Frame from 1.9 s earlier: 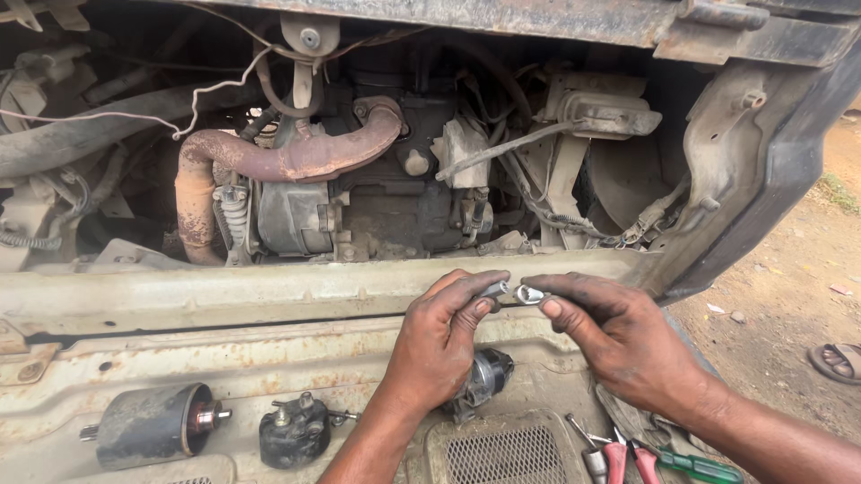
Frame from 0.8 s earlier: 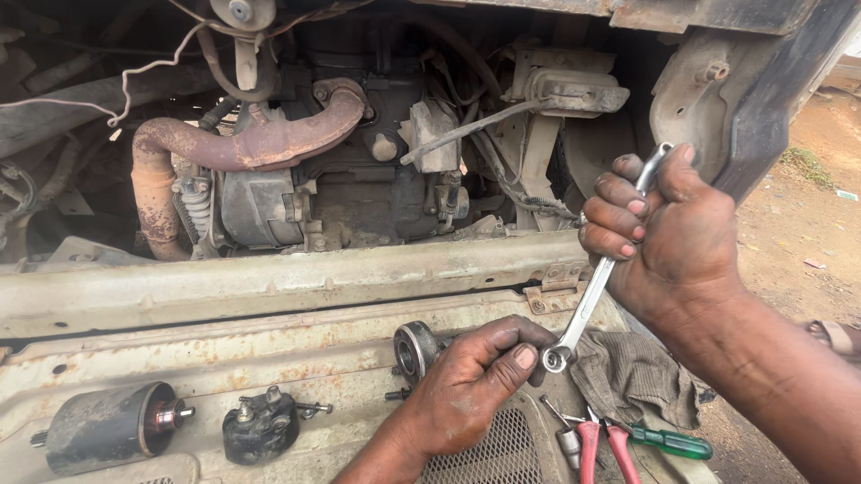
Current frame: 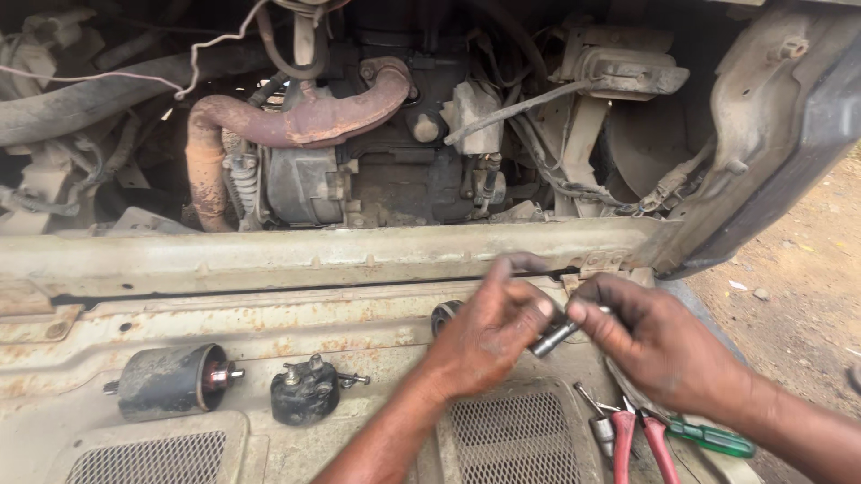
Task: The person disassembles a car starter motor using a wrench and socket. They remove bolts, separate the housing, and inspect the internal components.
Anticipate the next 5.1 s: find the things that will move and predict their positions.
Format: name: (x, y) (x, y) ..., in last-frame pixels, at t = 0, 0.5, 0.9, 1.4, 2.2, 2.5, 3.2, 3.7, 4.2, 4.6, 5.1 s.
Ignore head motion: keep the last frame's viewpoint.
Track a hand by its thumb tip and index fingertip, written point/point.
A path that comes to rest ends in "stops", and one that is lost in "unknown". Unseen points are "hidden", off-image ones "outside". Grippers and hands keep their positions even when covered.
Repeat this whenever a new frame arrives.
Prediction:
silver ring wrench: (605, 323) (689, 374) (716, 392) (586, 367) (570, 419) (586, 412) (585, 324) (351, 337) (298, 170) (372, 401) (576, 352)
slim steel socket: (554, 337) (588, 296) (603, 293) (539, 250) (505, 275) (510, 261) (499, 223) (182, 217) (221, 292) (250, 347) (468, 245)
starter motor drive housing with black nose: (448, 321) (465, 330) (487, 319) (445, 293) (501, 309) (504, 305) (384, 298) (31, 341) (90, 374) outside (198, 224)
left hand: (545, 299)/(537, 268) (479, 371)/(485, 308) (470, 271)/(467, 278) (409, 265)/(421, 250) (447, 286)/(449, 254) (438, 276)/(445, 247) (412, 253)/(414, 233) outside/(67, 234) (31, 331)/(130, 277) outside (360, 183)/(340, 150)
right hand: (573, 316)/(574, 321) (612, 266)/(611, 295) (628, 273)/(638, 302) (571, 242)/(561, 260) (531, 261)/(528, 293) (540, 254)/(525, 269) (497, 225)/(506, 239) (208, 219)/(218, 187) (301, 251)/(217, 242) (247, 328)/(280, 354) (483, 232)/(492, 262)

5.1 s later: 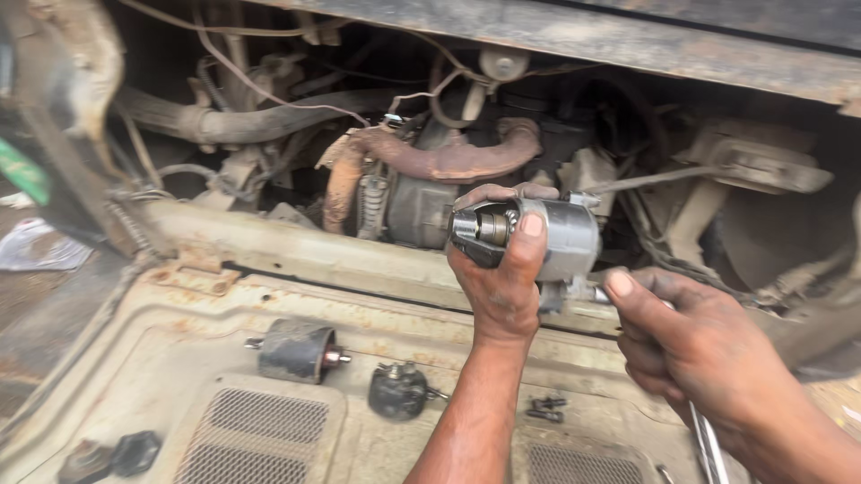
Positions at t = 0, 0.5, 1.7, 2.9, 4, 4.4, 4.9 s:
silver ring wrench: (697, 419) (697, 288) (772, 294) (847, 282) (707, 475) (826, 350) (756, 473)
slim steel socket: (600, 294) hidden (688, 301) hidden (645, 357) (677, 352) (715, 347)
starter motor drive housing with black nose: (538, 242) (583, 300) (603, 312) (618, 322) (595, 303) (630, 331) (636, 296)
left hand: (539, 224)/(519, 194) (565, 244)/(598, 256) (562, 254)/(599, 263) (576, 265)/(627, 286) (571, 270)/(586, 261) (614, 278)/(623, 294) (588, 292)/(607, 268)
right hand: (619, 286)/(620, 315) (655, 324)/(612, 296) (679, 341)/(701, 333) (697, 325)/(701, 307) (660, 361)/(642, 329) (735, 380)/(704, 344) (668, 362)/(689, 350)

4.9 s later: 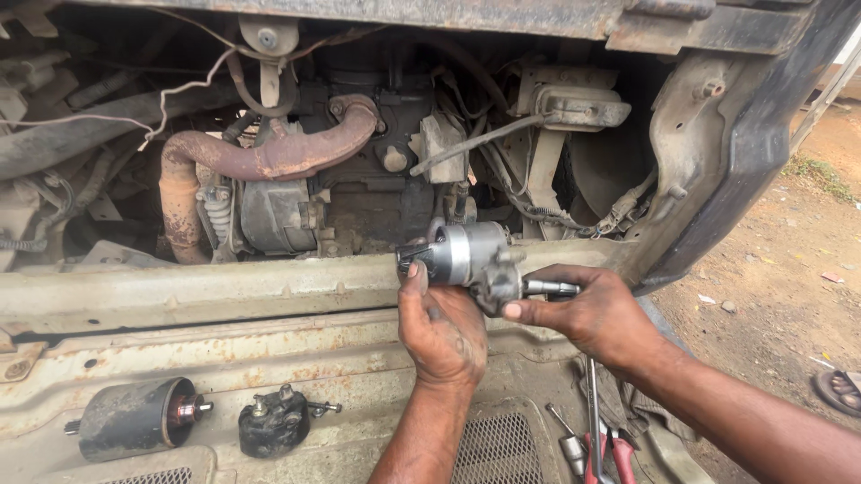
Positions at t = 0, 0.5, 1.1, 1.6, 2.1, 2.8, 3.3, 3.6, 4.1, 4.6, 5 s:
silver ring wrench: (592, 390) (684, 302) (614, 340) (572, 374) (579, 374) (484, 344) (551, 348) (490, 363) (609, 328) (567, 335) (567, 328)
slim steel socket: (545, 288) (578, 264) (575, 224) (536, 272) (499, 308) (471, 323) (482, 330) (479, 340) (484, 319) (481, 329) (472, 324)
starter motor drive housing with black nose: (464, 261) (534, 317) (440, 319) (431, 322) (435, 323) (433, 323) (444, 323) (448, 331) (439, 327) (441, 327) (435, 322)
left hand: (413, 272)/(439, 239) (484, 261)/(533, 265) (382, 287)/(451, 273) (371, 297)/(448, 277) (376, 301)/(448, 281) (375, 296)/(448, 279) (400, 278)/(453, 286) (432, 279)/(451, 286) (407, 270)/(437, 287) (397, 273)/(442, 281) (388, 273)/(442, 283)
right hand: (506, 314)/(530, 295) (572, 305)/(572, 276) (554, 264)/(546, 258) (533, 310)/(521, 294) (520, 298)/(508, 306) (484, 358)/(456, 313) (495, 372)/(498, 351) (484, 378)/(498, 374) (492, 354)/(518, 347) (501, 369)/(500, 338) (485, 366)/(481, 315)

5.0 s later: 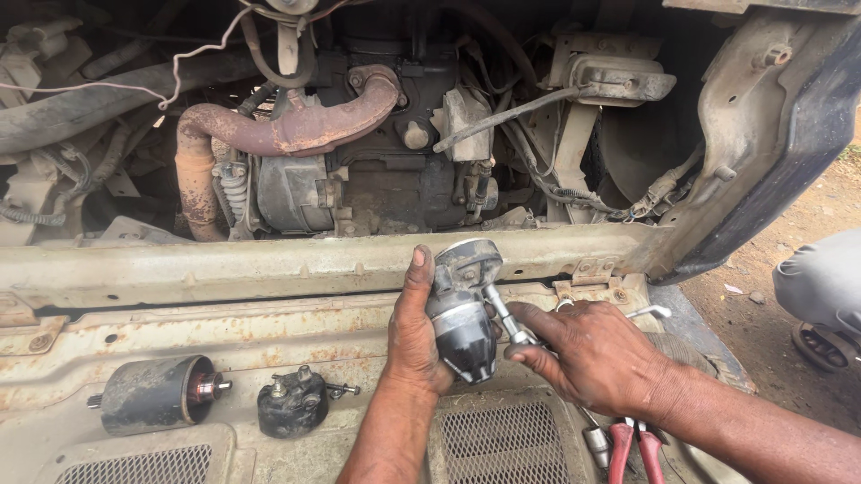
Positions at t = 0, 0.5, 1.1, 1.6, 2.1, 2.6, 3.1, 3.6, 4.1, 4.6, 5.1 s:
silver ring wrench: (605, 320) (589, 313) (603, 326) (588, 354) (670, 316) (623, 343) (638, 342) (651, 342) (536, 339) (522, 317) (610, 304)
slim steel socket: (502, 312) (490, 299) (508, 318) (512, 325) (540, 301) (501, 304) (511, 309) (512, 314) (508, 319) (495, 294) (487, 296)
starter motor drive housing with black nose: (463, 309) (467, 307) (480, 321) (482, 326) (473, 322) (474, 317) (486, 322) (486, 329) (468, 317) (478, 310) (457, 318)
left hand: (415, 255)/(470, 268) (428, 259)/(456, 265) (474, 272)/(463, 275) (492, 280)/(488, 278) (487, 274)/(473, 274) (437, 263)/(471, 270) (451, 267)/(477, 274) (496, 281)/(472, 276) (421, 263)/(463, 274) (432, 266)/(460, 270) (453, 262)/(434, 268)
right hand: (515, 357)/(510, 303) (499, 345)/(500, 302) (505, 367)/(524, 339) (519, 371)/(535, 365) (556, 338)/(582, 329) (519, 321)/(537, 367) (523, 341)/(524, 355) (546, 340)/(561, 330) (529, 347)/(514, 344) (519, 333)/(504, 311) (510, 359)/(510, 319)

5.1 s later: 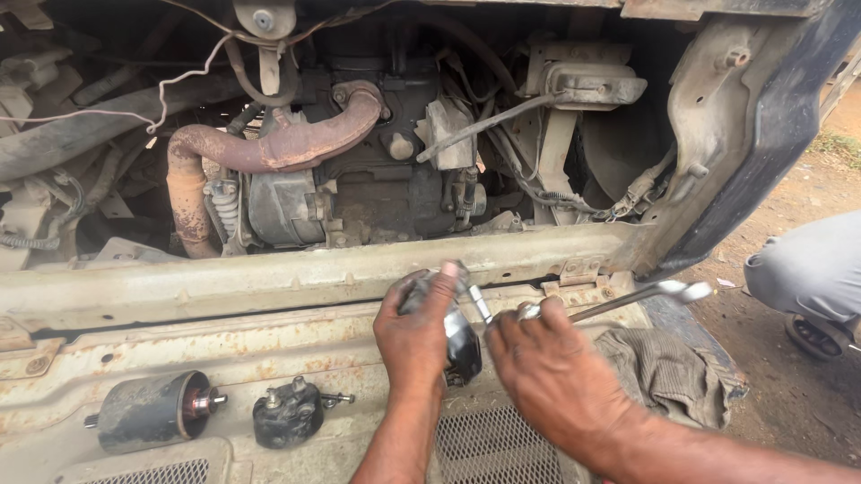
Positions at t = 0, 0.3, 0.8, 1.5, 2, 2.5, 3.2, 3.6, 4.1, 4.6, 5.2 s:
silver ring wrench: (599, 308) (548, 309) (472, 310) (481, 312) (488, 314) (570, 288) (470, 307) (571, 250) (565, 270) (558, 290) (491, 296)
slim steel socket: (480, 304) (481, 284) (467, 295) (472, 306) (477, 300) (490, 312) (472, 292) (487, 300) (482, 291) (486, 302) (482, 279)
starter motor drive housing with black nose: (452, 327) (438, 317) (452, 307) (425, 310) (435, 314) (452, 331) (437, 305) (456, 313) (434, 306) (451, 309) (440, 307)
left hand: (446, 272)/(430, 279) (387, 272)/(434, 279) (397, 277)/(435, 281) (361, 280)/(423, 273) (380, 288)/(436, 276) (405, 269)/(435, 280) (377, 303)/(426, 284) (419, 272)/(452, 293) (374, 285)/(426, 275) (399, 274)/(448, 283) (382, 287)/(434, 280)
right hand: (504, 365)/(503, 326) (516, 301)/(511, 304) (483, 325)/(478, 298) (487, 319)/(483, 320) (489, 319)/(494, 337) (512, 358)/(516, 337) (486, 316)/(488, 305) (509, 337)/(497, 308) (507, 311)/(506, 312) (504, 345)/(503, 320) (506, 302)/(509, 317)

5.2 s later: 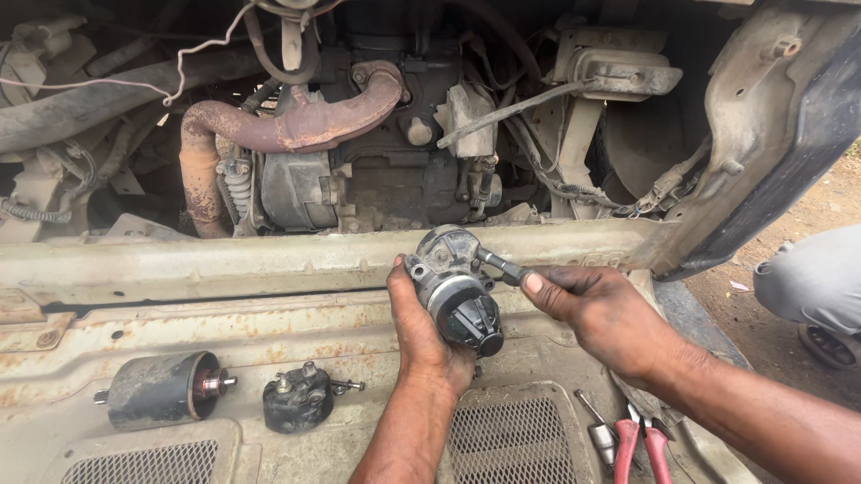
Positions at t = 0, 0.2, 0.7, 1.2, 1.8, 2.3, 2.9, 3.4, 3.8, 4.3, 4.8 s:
silver ring wrench: (531, 278) (527, 282) (612, 250) (572, 290) (527, 343) stops
slim steel socket: (500, 263) (504, 268) (493, 290) (486, 351) (465, 328) (525, 260) (521, 271) (518, 269) (515, 277) (510, 281) (506, 278)
starter motor drive housing with black nose: (455, 290) (454, 290) (447, 293) (418, 282) (384, 285) (471, 295) (473, 290) (478, 291) (477, 290) (470, 291) (462, 292)
left hand: (397, 268)/(449, 262) (393, 270)/(445, 263) (386, 262)/(445, 252) (352, 279)/(418, 253) (322, 305)/(382, 258) (407, 269)/(481, 277) (429, 273)/(491, 295) (433, 270)/(492, 300) (434, 276)/(494, 300) (423, 272)/(480, 296) (415, 276)/(460, 283)
right hand: (525, 288)/(526, 303) (537, 282)/(531, 317) (532, 331)/(518, 289) (514, 383)/(492, 349) (458, 344)/(467, 310) (527, 267)/(540, 235) (531, 278)/(531, 251) (513, 274)/(518, 249) (508, 285)/(514, 264) stops

